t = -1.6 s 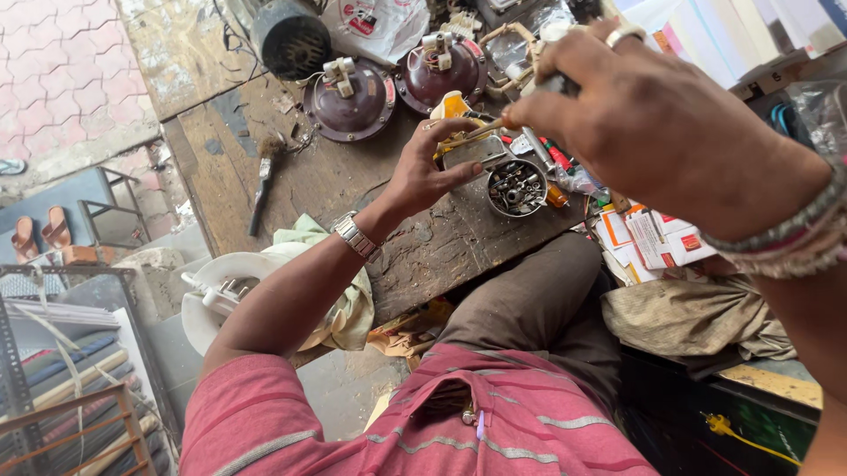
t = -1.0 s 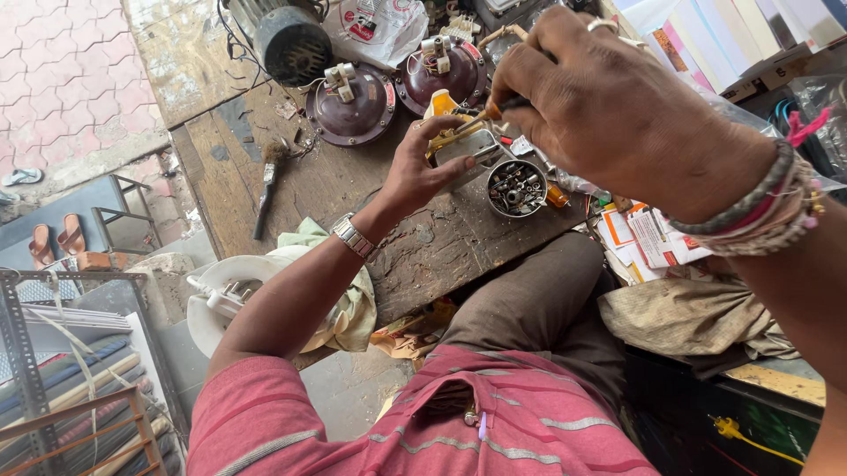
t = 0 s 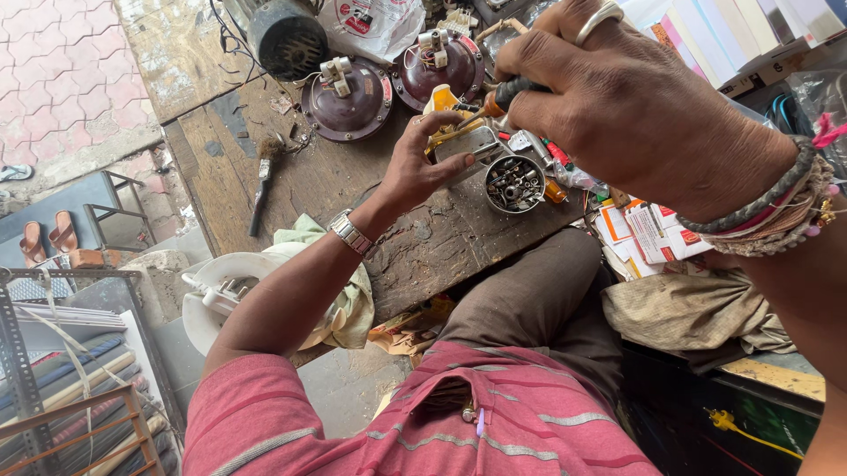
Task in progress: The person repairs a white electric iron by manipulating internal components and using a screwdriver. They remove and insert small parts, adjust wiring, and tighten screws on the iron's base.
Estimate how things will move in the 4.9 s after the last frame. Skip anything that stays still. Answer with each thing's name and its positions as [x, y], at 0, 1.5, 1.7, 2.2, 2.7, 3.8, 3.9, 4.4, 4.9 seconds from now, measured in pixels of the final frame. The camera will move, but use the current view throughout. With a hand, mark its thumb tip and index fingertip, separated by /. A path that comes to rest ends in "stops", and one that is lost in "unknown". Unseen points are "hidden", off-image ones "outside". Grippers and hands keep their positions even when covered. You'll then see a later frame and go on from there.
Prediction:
screwdriver with black and orange handle: [496, 102] [494, 98] [499, 98] [513, 109] [514, 109] [514, 110] [512, 117] [520, 116] [520, 117]
right hand: [530, 132]/[507, 113] [510, 121]/[488, 95] [529, 112]/[494, 88] [561, 109]/[515, 93] [561, 117]/[510, 99] [534, 117]/[512, 94] [549, 117]/[514, 95] [553, 135]/[530, 103] [551, 129]/[527, 103]

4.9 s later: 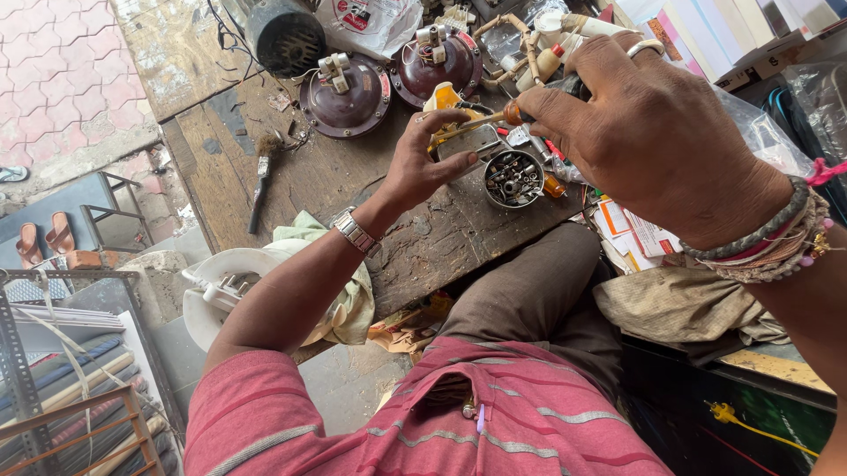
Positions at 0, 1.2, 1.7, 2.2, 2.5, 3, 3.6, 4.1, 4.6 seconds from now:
screwdriver with black and orange handle: [516, 111] [579, 112] [547, 145] [526, 120] [541, 111] [570, 93] [504, 94] [501, 95] [488, 96]
white and yellow iron part with metal bracket: [454, 120] [449, 120] [464, 143] [460, 138] [451, 125] [443, 109] stops
left hand: [476, 162]/[466, 118] [472, 158]/[443, 84] [472, 190]/[464, 109] [472, 192]/[471, 111] [470, 176]/[471, 111] [468, 154]/[465, 114] stops
right hand: [547, 123]/[523, 97] [609, 114]/[620, 96] [506, 167]/[524, 160] [492, 141]/[509, 139] [521, 137]/[535, 112] [593, 103]/[629, 59] [516, 98]/[534, 52] [493, 104]/[530, 57] [487, 112]/[487, 76]

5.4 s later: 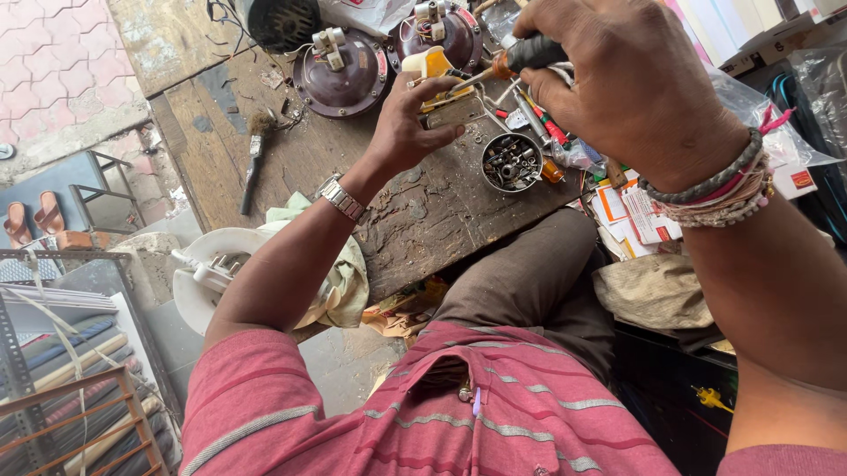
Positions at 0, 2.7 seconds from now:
screwdriver with black and orange handle: [506, 63] [490, 71]
right hand: [524, 76]/[532, 35] [493, 92]/[527, 69]

